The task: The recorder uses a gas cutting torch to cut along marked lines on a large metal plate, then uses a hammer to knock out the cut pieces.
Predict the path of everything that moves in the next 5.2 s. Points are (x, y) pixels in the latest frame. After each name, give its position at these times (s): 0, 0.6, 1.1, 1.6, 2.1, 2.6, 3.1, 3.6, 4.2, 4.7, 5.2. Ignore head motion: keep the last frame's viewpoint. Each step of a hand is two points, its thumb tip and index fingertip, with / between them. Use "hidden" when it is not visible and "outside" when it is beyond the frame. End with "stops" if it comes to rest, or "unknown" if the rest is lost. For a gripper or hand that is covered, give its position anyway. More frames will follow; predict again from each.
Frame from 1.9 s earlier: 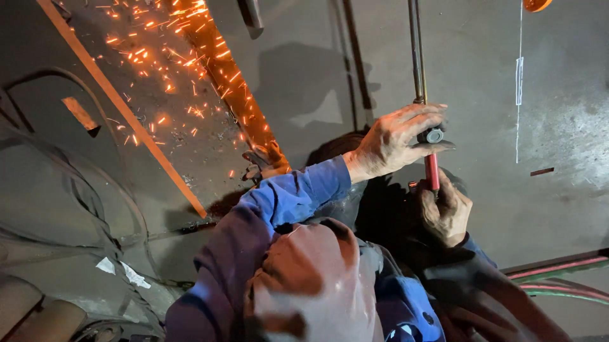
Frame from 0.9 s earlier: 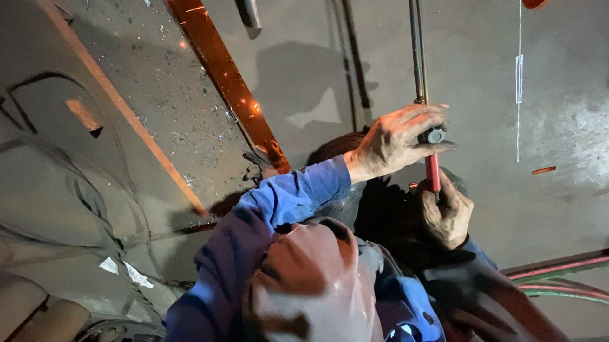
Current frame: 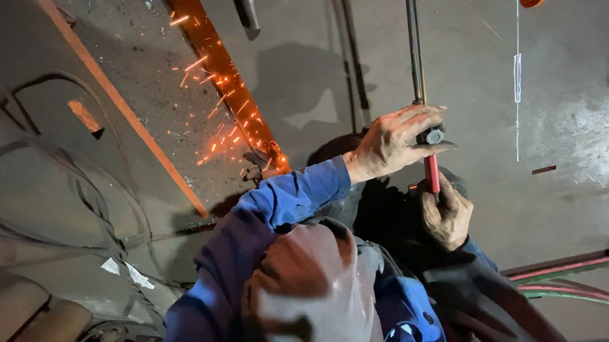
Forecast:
gas cutting torch with red handle: (431, 139) (431, 138) (431, 138) (430, 138) (429, 138) (428, 138) (426, 138) (426, 139) (424, 138) (429, 144) (455, 165)
left hand: (448, 150)/(437, 126) (448, 149)/(433, 125) (448, 151)/(434, 128) (446, 151)/(435, 128) (447, 150)/(436, 126) (445, 150)/(434, 125) (443, 150)/(433, 124) (442, 150)/(431, 123) (441, 149)/(430, 121) (443, 152)/(434, 130) (442, 175)/(464, 142)
right hand: (426, 189)/(437, 168) (427, 189)/(436, 169) (427, 190)/(436, 168) (425, 189)/(434, 168) (426, 190)/(436, 167) (425, 191)/(434, 167) (425, 190)/(433, 168) (424, 190)/(432, 168) (423, 190)/(431, 167) (425, 190)/(431, 169) (444, 196)/(452, 179)

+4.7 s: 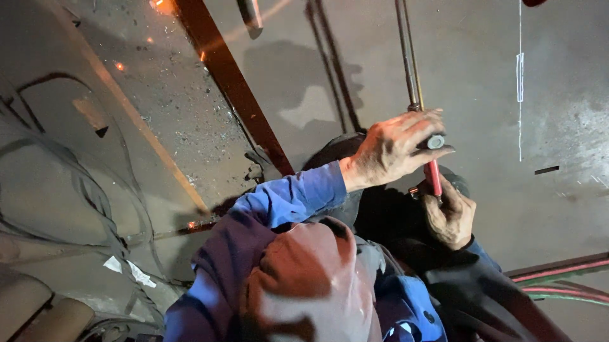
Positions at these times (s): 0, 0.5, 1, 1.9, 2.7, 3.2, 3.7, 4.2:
gas cutting torch with red handle: (432, 144) (458, 166) (580, 209) (574, 199) (568, 194) (572, 196) (595, 193) (527, 243)
long metal-handled chipping hammer: (249, 12) (249, 12) outside (320, 27) (285, 5) (321, 17) outside outside
left hand: (445, 153)/(436, 130) (444, 176)/(467, 143) outside (286, 63)/(270, 79) (265, 48)/(249, 61) (275, 55)/(257, 78) (273, 46)/(260, 52) (271, 19)/(271, 32)
right hand: (427, 191)/(433, 170) (447, 197)/(455, 180) (555, 208)/(565, 194) (545, 215)/(544, 200) (526, 215)/(527, 205) (528, 221)/(527, 210) (535, 226)/(534, 214) (519, 240)/(519, 229)

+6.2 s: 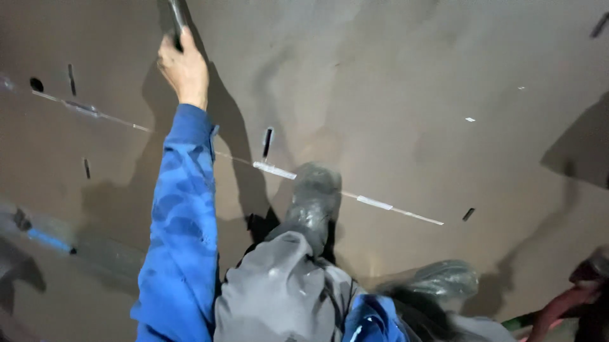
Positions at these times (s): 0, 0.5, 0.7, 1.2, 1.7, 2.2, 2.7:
gas cutting torch with red handle: hidden hidden hidden outside (577, 275) (528, 300) (465, 274)
long metal-handled chipping hammer: (178, 17) (174, 43) (173, 52) (188, 18) (346, 177) stops
left hand: (182, 26)/(178, 35) (192, 35)/(173, 35) (181, 64)/(163, 64) (203, 60)/(178, 55) (417, 291)/(431, 265) outside/(473, 317) outside/(471, 293)

